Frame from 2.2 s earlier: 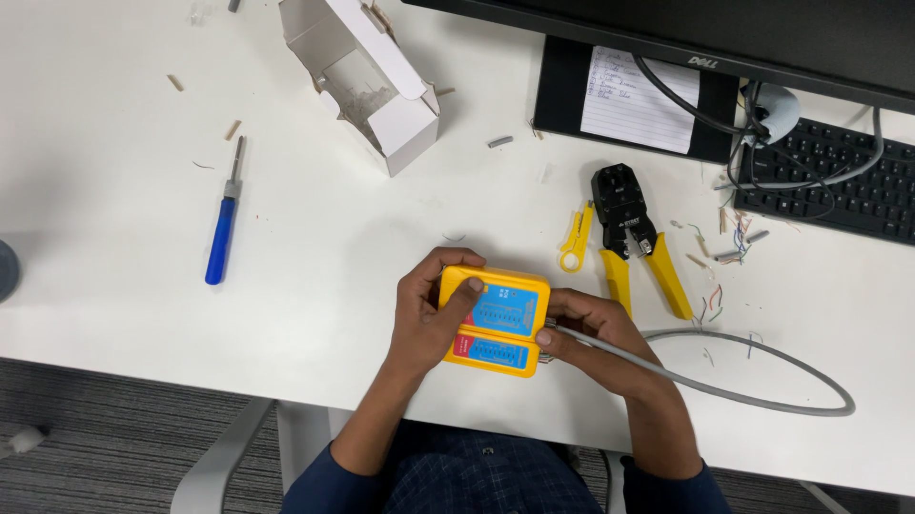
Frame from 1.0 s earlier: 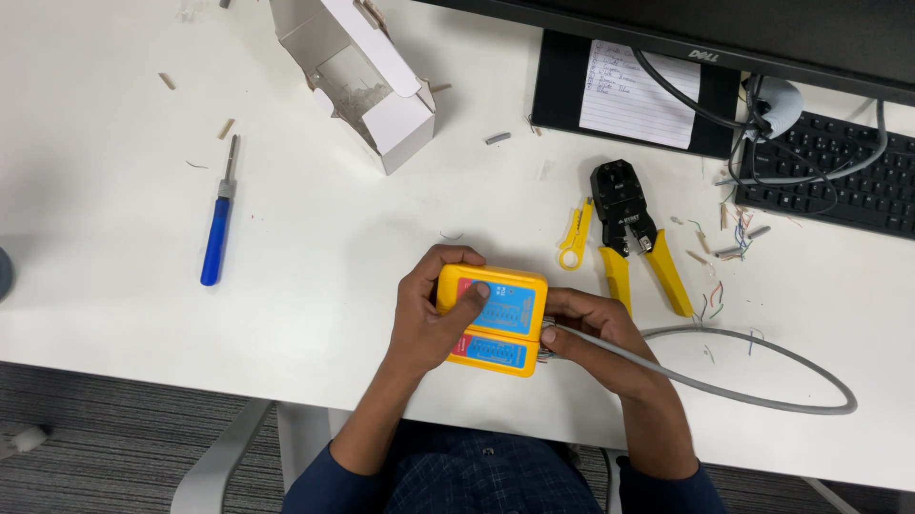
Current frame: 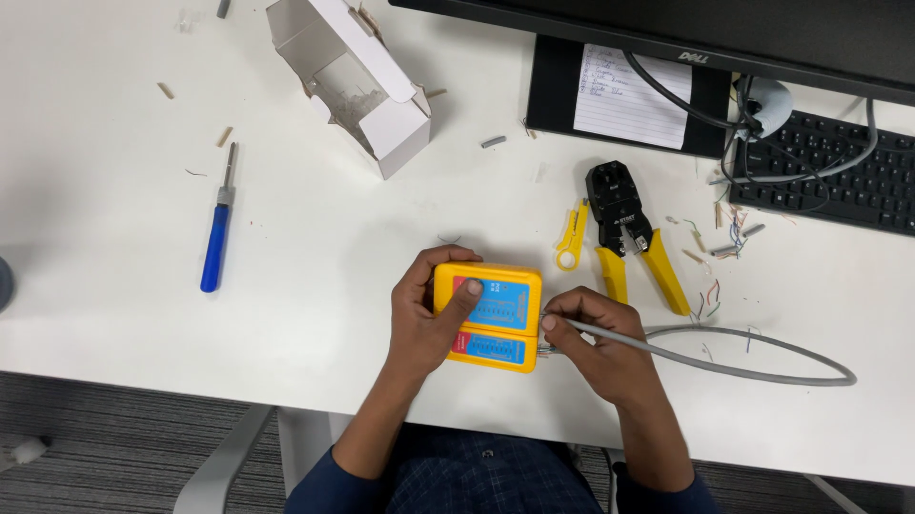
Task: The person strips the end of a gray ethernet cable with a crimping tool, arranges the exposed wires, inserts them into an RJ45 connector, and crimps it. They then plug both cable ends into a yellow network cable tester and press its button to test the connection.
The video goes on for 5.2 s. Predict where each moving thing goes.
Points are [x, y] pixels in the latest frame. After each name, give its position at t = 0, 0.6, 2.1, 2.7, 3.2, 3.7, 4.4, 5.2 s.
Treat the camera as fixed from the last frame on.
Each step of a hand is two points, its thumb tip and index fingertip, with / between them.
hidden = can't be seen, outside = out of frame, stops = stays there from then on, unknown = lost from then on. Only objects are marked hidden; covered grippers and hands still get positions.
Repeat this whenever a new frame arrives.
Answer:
yellow network cable tester: [486, 317] [478, 310] [475, 311] stops
gray ethernet cable: [854, 380] [849, 375] [840, 382] [824, 368] [823, 366] [825, 365] [830, 383] [822, 393]
left hand: [480, 280]/[473, 258] [465, 273]/[461, 252] [460, 267]/[464, 248] [456, 266]/[463, 247] stops
right hand: [544, 325]/[544, 320] [553, 301]/[553, 303] [540, 299]/[545, 298] [539, 300]/[542, 311] [538, 297]/[540, 311] [535, 296]/[539, 310] [568, 311]/[563, 314] [563, 325]/[557, 313]

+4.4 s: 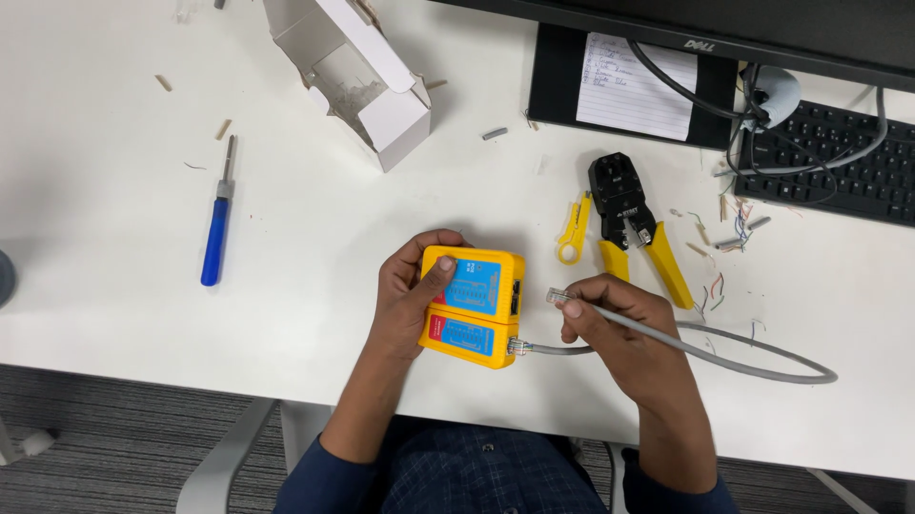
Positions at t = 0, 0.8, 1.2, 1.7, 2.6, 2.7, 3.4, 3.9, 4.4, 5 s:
yellow network cable tester: [470, 306] [469, 306] [467, 306] [466, 305] [469, 305] [469, 305] [471, 306] [459, 304] [461, 305] [463, 288]
gray ethernet cable: [833, 377] [825, 387] [838, 335] [820, 300] [720, 386] [725, 387] [723, 385] [726, 370] [729, 344] [738, 356]
left hand: [452, 260]/[461, 242] [451, 261]/[458, 242] [448, 260]/[457, 241] [447, 259]/[456, 242] [450, 260]/[457, 241] [450, 260]/[457, 241] [452, 262]/[457, 242] [438, 266]/[435, 242] [443, 271]/[436, 232] [439, 241]/[439, 235]
right hand: [568, 307]/[564, 309] [564, 321]/[558, 308] [585, 310]/[582, 322] [601, 299]/[596, 317] [514, 361]/[520, 363] [514, 359]/[519, 363] [520, 354]/[526, 361] [518, 351]/[523, 338] [518, 357]/[524, 342] [555, 331]/[555, 321]

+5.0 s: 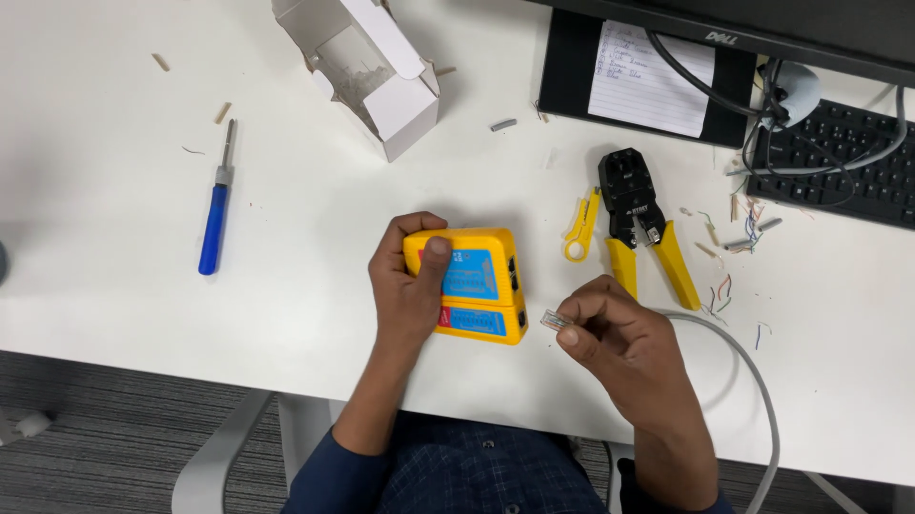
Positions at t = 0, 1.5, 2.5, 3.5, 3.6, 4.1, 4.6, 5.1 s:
yellow network cable tester: [467, 286] [463, 288] [466, 302] [452, 301] [450, 299] [454, 301] stops
gray ethernet cable: [749, 364] [733, 366] [742, 359] [751, 308] [750, 307] [739, 312] [733, 306] [728, 309]
left hand: [445, 237]/[444, 230] [441, 237]/[445, 235] [453, 248]/[455, 244] [431, 234]/[450, 247] [429, 234]/[450, 244] [436, 235]/[454, 248] [449, 244]/[461, 250] [448, 238]/[463, 255]
right hand: [561, 333]/[561, 322] [561, 320]/[533, 308] [536, 301]/[533, 273] [537, 317]/[530, 291] [532, 320]/[526, 292] [525, 323]/[522, 296] [526, 309]/[524, 284] [524, 321]/[519, 295]

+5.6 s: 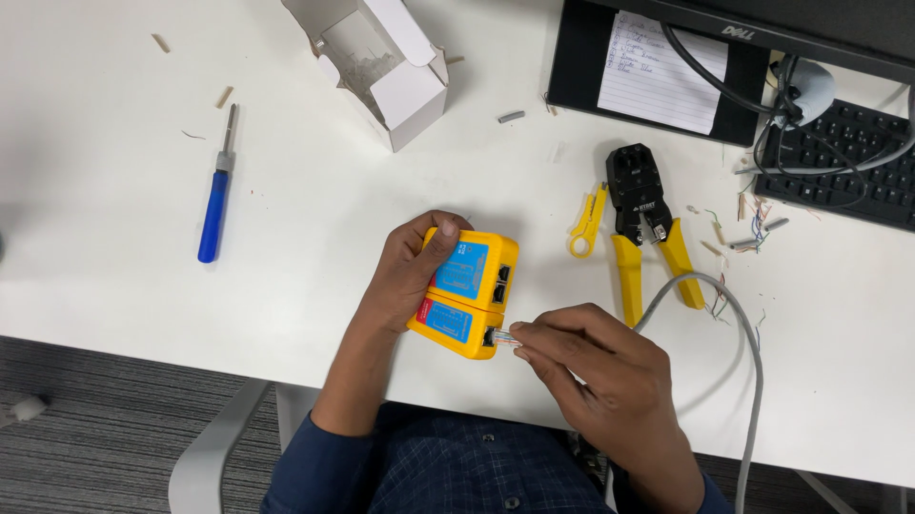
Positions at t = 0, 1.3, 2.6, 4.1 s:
yellow network cable tester: [463, 293] [469, 289] [504, 269] [481, 274]
gray ethernet cable: [746, 323] [755, 316] [794, 319] [798, 260]
left hand: [454, 223]/[469, 242] [467, 224]/[474, 237] [448, 299]/[459, 194] [447, 258]/[458, 230]
right hand: [522, 351]/[517, 322] [517, 349]/[531, 333] [571, 297]/[567, 272] [565, 272]/[549, 257]

